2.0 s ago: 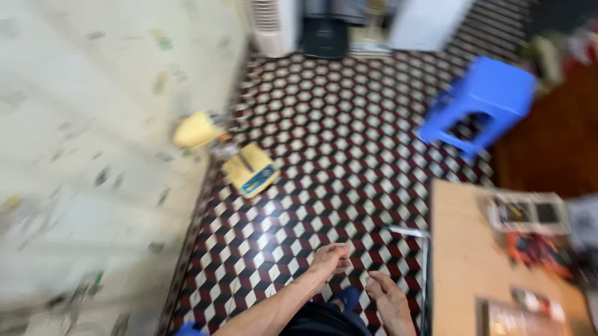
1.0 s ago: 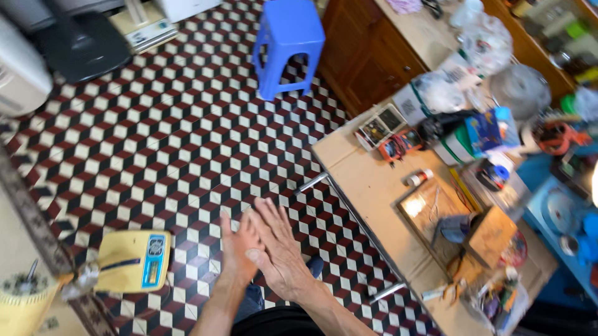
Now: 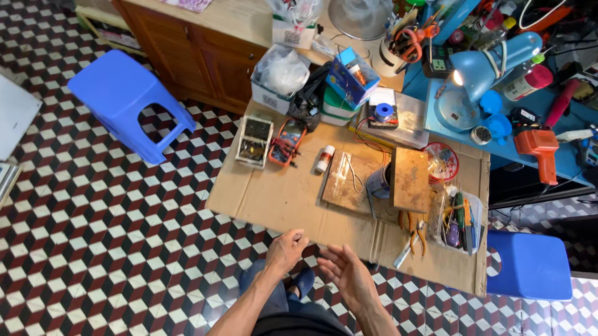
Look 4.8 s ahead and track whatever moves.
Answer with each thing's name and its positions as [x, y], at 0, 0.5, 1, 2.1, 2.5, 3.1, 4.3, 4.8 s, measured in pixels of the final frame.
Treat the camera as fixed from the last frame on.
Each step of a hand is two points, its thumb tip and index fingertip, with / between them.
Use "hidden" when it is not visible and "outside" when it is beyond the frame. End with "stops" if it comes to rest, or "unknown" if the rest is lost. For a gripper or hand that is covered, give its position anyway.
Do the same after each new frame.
small white and red bottle: [324, 159] [328, 151] [341, 151] [496, 81] [493, 82] stops
orange multimeter with leads: [287, 142] [287, 142] [287, 142] [287, 142] [287, 142] [290, 134] [295, 74] [288, 69]
left hand: [309, 236]/[304, 231] [339, 151]/[323, 137] [345, 155]/[340, 142] [353, 194]/[341, 177] [383, 172]/[370, 157] [302, 148]/[286, 128] [309, 55]/[275, 45] [304, 70]/[281, 37]
right hand: [347, 246]/[328, 248] [387, 273]/[371, 273] [374, 204]/[365, 205] [489, 76]/[503, 74] [490, 87]/[504, 79] [447, 187]/[447, 183] [302, 86]/[318, 75] [329, 207]/[345, 201]

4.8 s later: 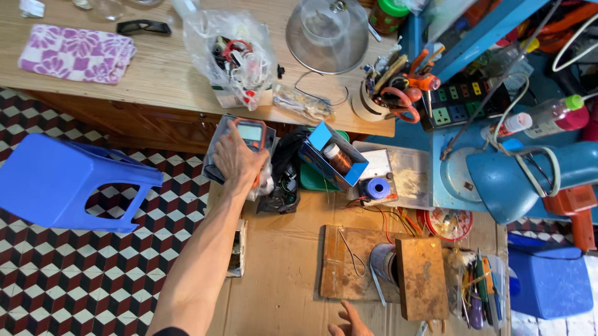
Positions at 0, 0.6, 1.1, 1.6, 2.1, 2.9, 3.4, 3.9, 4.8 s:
small wooden block: [422, 278] [422, 278] [422, 278] [422, 278] [428, 285] [470, 315] [476, 327] [422, 271] [421, 283]
metal tweezers: [377, 286] [377, 286] [377, 286] [377, 286] [377, 286] [377, 286] [377, 286] [377, 286] [374, 307]
left hand: [268, 151]/[227, 117] [322, 190]/[326, 184] [350, 153]/[346, 145] [287, 252]/[292, 242] outside outside outside [370, 324]/[359, 313] [361, 272]/[347, 269]
right hand: [327, 316]/[345, 292] [335, 319]/[346, 301] [353, 316]/[360, 296] outside [426, 322]/[466, 295] outside/[513, 324] outside/[472, 321] [406, 293]/[445, 265] [379, 330]/[384, 320]

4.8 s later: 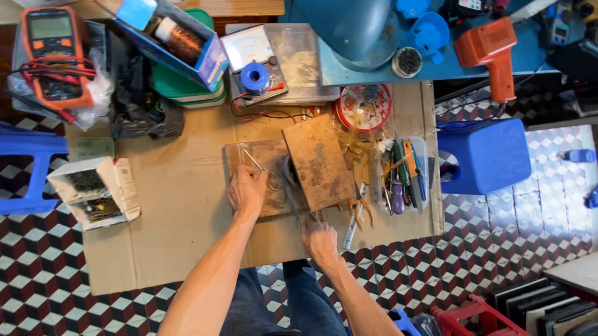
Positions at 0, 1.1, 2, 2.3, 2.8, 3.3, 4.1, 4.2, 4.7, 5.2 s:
metal tweezers: [297, 205] [363, 194] hidden hidden hidden hidden hidden hidden hidden hidden
left hand: [267, 170]/[252, 171] [338, 228]/[335, 223] outside/[170, 313] outside outside outside outside outside outside outside
right hand: [299, 223]/[305, 214] [367, 218]/[370, 207] [216, 255]/[217, 237] outside/[183, 330] outside outside outside outside outside outside

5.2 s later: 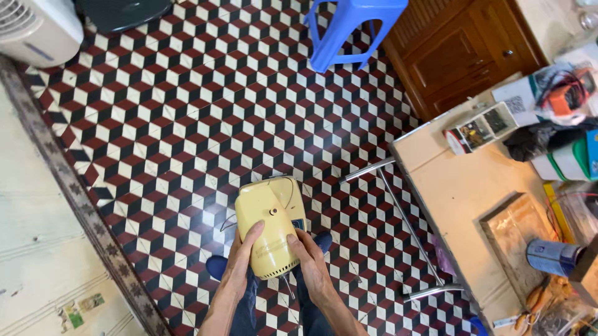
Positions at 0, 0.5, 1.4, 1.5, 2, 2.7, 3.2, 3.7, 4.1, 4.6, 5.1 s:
yellow fan without blades: [268, 227] [328, 218] [325, 173] [325, 165] [335, 115] [304, 65] [275, 81] [272, 90] [274, 88] [270, 81] [269, 68]
blue plastic stool: [353, 26] [353, 26] [353, 26] [353, 26] [353, 26] [353, 26] [353, 26] [353, 26] [358, 32] [384, 99] [370, 140]
left hand: [258, 226]/[255, 220] [374, 207]/[355, 204] [378, 125]/[353, 130] [376, 109]/[350, 119] [374, 39]/[359, 62] outside/[310, 6] outside/[286, 19] [291, 13]/[277, 36] [293, 10]/[277, 33] [295, 5]/[281, 29] outside/[295, 22]
right hand: [292, 236]/[287, 232] [391, 233]/[371, 232] [372, 178]/[357, 180] [368, 172]/[355, 176] [401, 107]/[379, 120] [365, 20]/[343, 38] [319, 35]/[309, 45] [317, 48]/[308, 52] outside/[367, 20] [403, 88]/[403, 95] [386, 138]/[382, 145]

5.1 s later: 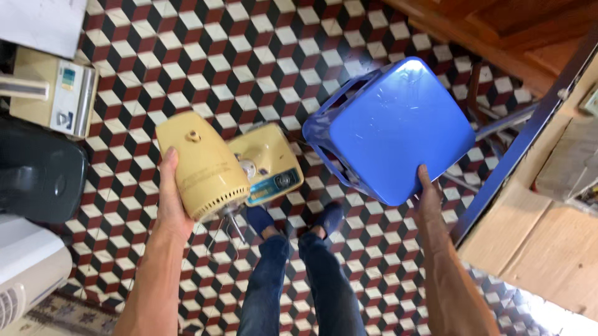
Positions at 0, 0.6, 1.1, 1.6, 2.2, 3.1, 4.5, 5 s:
yellow fan without blades: [217, 168] [222, 166] [191, 244] outside outside outside [591, 173] [591, 173]
blue plastic stool: [392, 133] [393, 173] stops
left hand: [169, 152]/[196, 147] [175, 160]/[194, 158] [131, 267]/[166, 240] unknown
right hand: [422, 167]/[418, 164] [353, 204]/[354, 190] [179, 301]/[206, 253] unknown

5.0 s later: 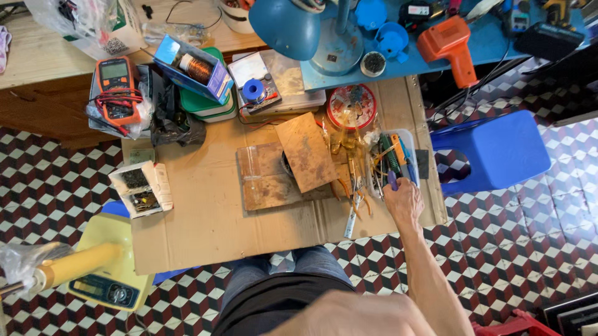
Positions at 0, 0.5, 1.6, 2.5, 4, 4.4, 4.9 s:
purple-handled screwdriver: [392, 179] [256, 121] outside outside outside outside outside
left hand: [382, 332]/outside [188, 199]/[189, 192] outside outside outside outside outside
right hand: [389, 183]/[399, 181] [236, 117]/[241, 95] outside outside outside outside outside

